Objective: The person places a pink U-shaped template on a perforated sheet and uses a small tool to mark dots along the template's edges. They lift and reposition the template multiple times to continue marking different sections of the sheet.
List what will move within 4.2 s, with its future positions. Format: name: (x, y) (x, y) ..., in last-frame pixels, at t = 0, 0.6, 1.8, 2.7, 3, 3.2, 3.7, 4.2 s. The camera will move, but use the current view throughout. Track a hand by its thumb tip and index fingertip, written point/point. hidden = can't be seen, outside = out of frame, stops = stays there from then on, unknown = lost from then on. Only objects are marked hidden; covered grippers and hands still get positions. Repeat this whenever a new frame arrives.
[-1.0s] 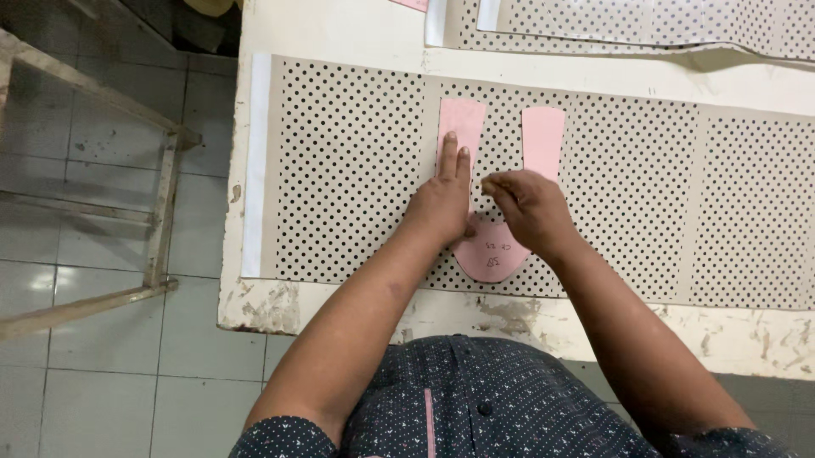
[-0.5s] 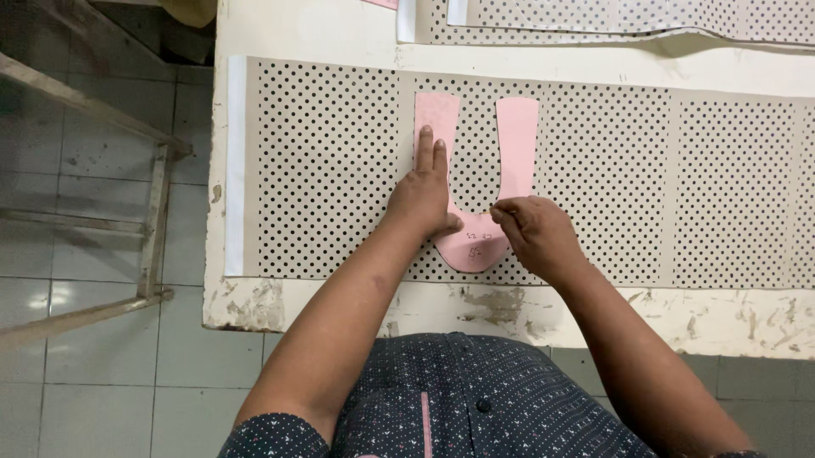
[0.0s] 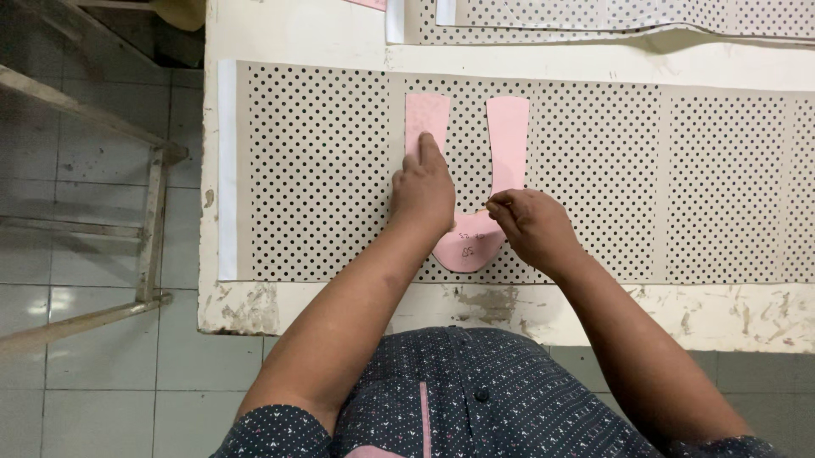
small thin marking tool: (484, 209) (496, 186) (496, 105) (529, 107) (539, 109) (535, 137) (521, 223) (485, 267)
left hand: (445, 218)/(422, 143) (443, 203)/(436, 158) (448, 224)/(494, 170) (443, 221)/(492, 171) (444, 210)/(493, 172) (440, 213)/(492, 174) (440, 204)/(490, 165) (436, 202)/(481, 152)
right hand: (493, 207)/(495, 203) (499, 183)/(504, 185) (501, 99)/(504, 100) (536, 99)/(540, 99) (541, 100)/(543, 99) (539, 141)/(540, 139) (523, 227)/(525, 223) (492, 275)/(494, 268)

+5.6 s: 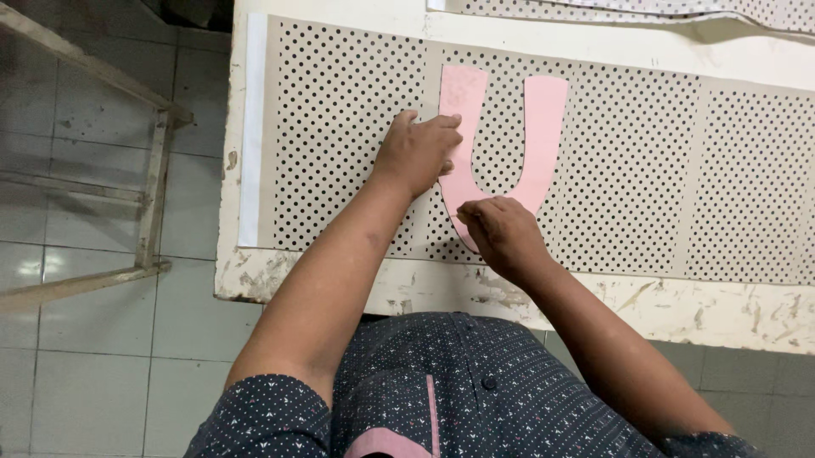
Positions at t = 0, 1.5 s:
pink U-shaped template: (494, 219) (621, 266)
left hand: (446, 164)/(455, 142) (443, 209)/(424, 174)
right hand: (462, 217)/(463, 212) (693, 226)/(705, 220)

